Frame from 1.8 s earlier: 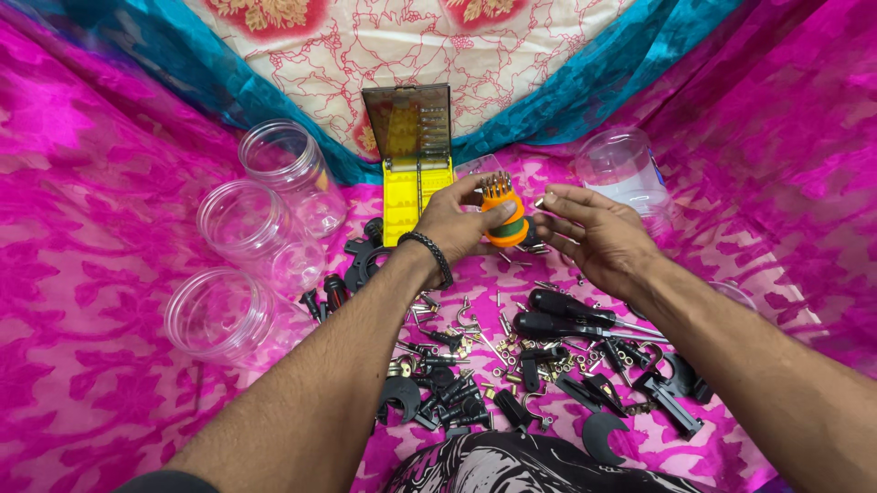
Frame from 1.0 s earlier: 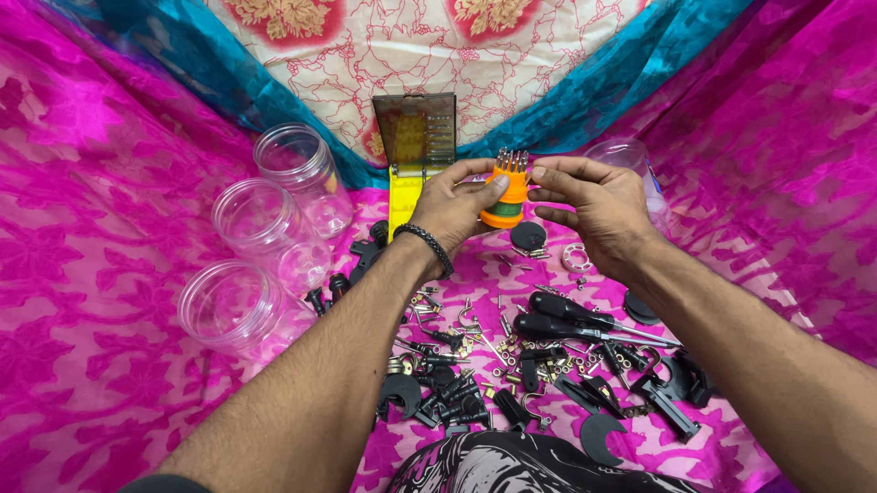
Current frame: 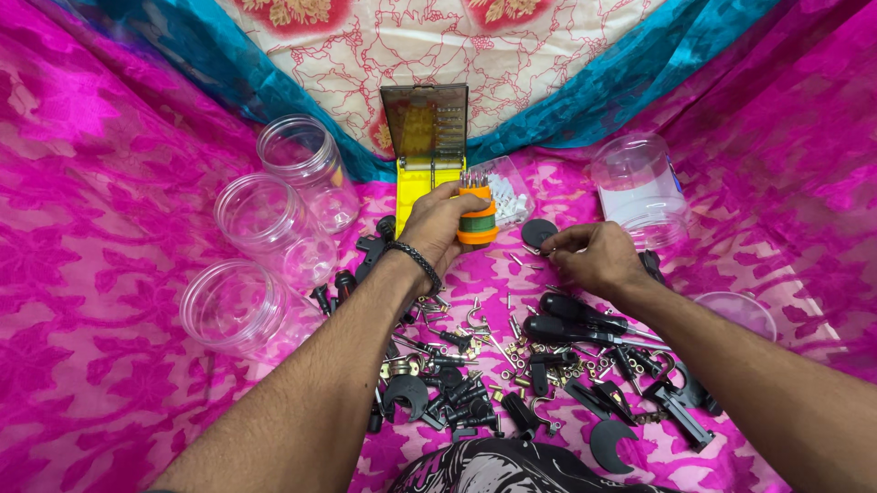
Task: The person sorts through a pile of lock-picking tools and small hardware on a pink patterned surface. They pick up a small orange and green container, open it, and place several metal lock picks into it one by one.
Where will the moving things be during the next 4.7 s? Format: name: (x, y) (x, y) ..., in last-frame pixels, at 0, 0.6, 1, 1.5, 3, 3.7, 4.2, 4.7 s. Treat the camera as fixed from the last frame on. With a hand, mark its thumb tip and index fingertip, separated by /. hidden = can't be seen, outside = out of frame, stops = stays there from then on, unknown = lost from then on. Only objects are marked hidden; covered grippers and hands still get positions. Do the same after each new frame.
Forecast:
orange and green bit holder: (476, 214) (483, 211) (483, 207) (477, 215) (493, 181) stops
small silver screwdriver bit: hidden hidden hidden (550, 249) (507, 164) stops
left hand: (479, 197)/(484, 187) (480, 195)/(487, 193) (479, 188)/(487, 186) (486, 206)/(489, 194) (505, 190)/(484, 159) stops
right hand: (560, 258)/(550, 250) (529, 256)/(524, 248) (532, 259)/(534, 249) (562, 251)/(555, 241) (518, 162)/(519, 164) (522, 158)/(517, 167) (525, 152)/(519, 171) (528, 154)/(521, 170)

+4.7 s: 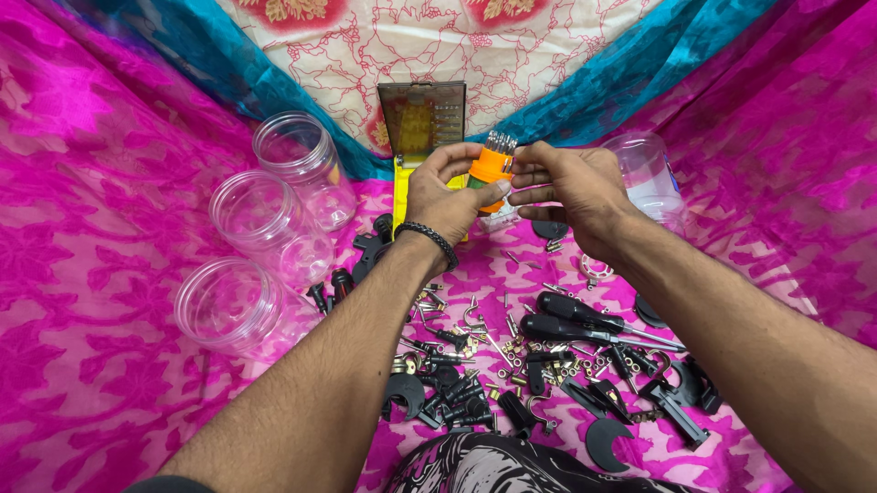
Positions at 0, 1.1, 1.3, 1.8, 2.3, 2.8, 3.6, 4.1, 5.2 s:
orange and green bit holder: (491, 175) (484, 193) (470, 194) (451, 214) (447, 223) (457, 211) (463, 208) (462, 207) (445, 220)
small silver screwdriver bit: (506, 300) (506, 300) (506, 300) (506, 300) (502, 312) (494, 229) (480, 199) (477, 198) hidden
left hand: (504, 191)/(479, 153) (497, 198)/(482, 167) (473, 187)/(475, 163) (446, 188)/(458, 193) (438, 199)/(456, 207) (450, 195)/(465, 188) (471, 209)/(467, 179) (476, 213)/(462, 173) (447, 202)/(443, 190)
right hand: (525, 153)/(518, 169) (512, 171)/(505, 182) (516, 186)/(507, 196) (525, 285)/(518, 278) (508, 300)/(514, 301) (496, 225)/(496, 210) (489, 181)/(491, 179) (486, 181)/(491, 180) (524, 238)/(520, 229)

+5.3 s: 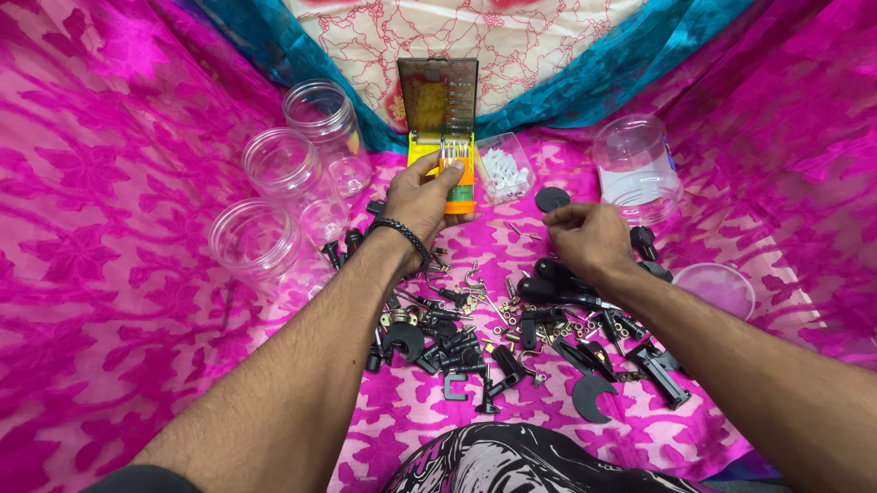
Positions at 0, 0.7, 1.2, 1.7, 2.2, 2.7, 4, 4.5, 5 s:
orange and green bit holder: (456, 182) (470, 202) (479, 206) (492, 195) (499, 183) (499, 179) (492, 187) (493, 194) (483, 198)
small silver screwdriver bit: hidden (558, 256) (558, 254) (529, 182) (518, 166) (511, 162) (507, 169) (508, 174) (501, 178)
left hand: (459, 164)/(463, 156) (470, 181)/(472, 174) (485, 188)/(480, 178) (495, 182)/(485, 164) (505, 183)/(487, 150) (507, 184)/(492, 144) (497, 176)/(490, 152) (499, 177)/(494, 163) (495, 176)/(486, 166)
right hand: (553, 229)/(549, 221) (571, 259)/(567, 243) (567, 251)/(565, 251) (531, 190)/(524, 176) (524, 153)/(526, 149) (518, 159)/(521, 154) (513, 174)/(512, 161) (514, 179)/(510, 167) (502, 188)/(503, 166)

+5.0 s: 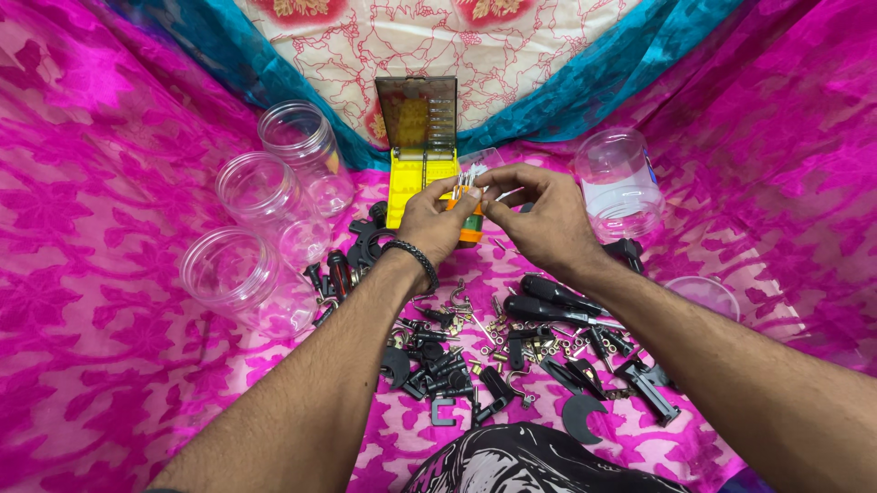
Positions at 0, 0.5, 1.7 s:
orange and green bit holder: (466, 214) (463, 213) (445, 214)
left hand: (476, 192)/(467, 182) (460, 190)/(469, 189) (452, 194)/(452, 196)
right hand: (482, 204)/(482, 183) (499, 284)/(503, 259) (521, 244)/(514, 244)

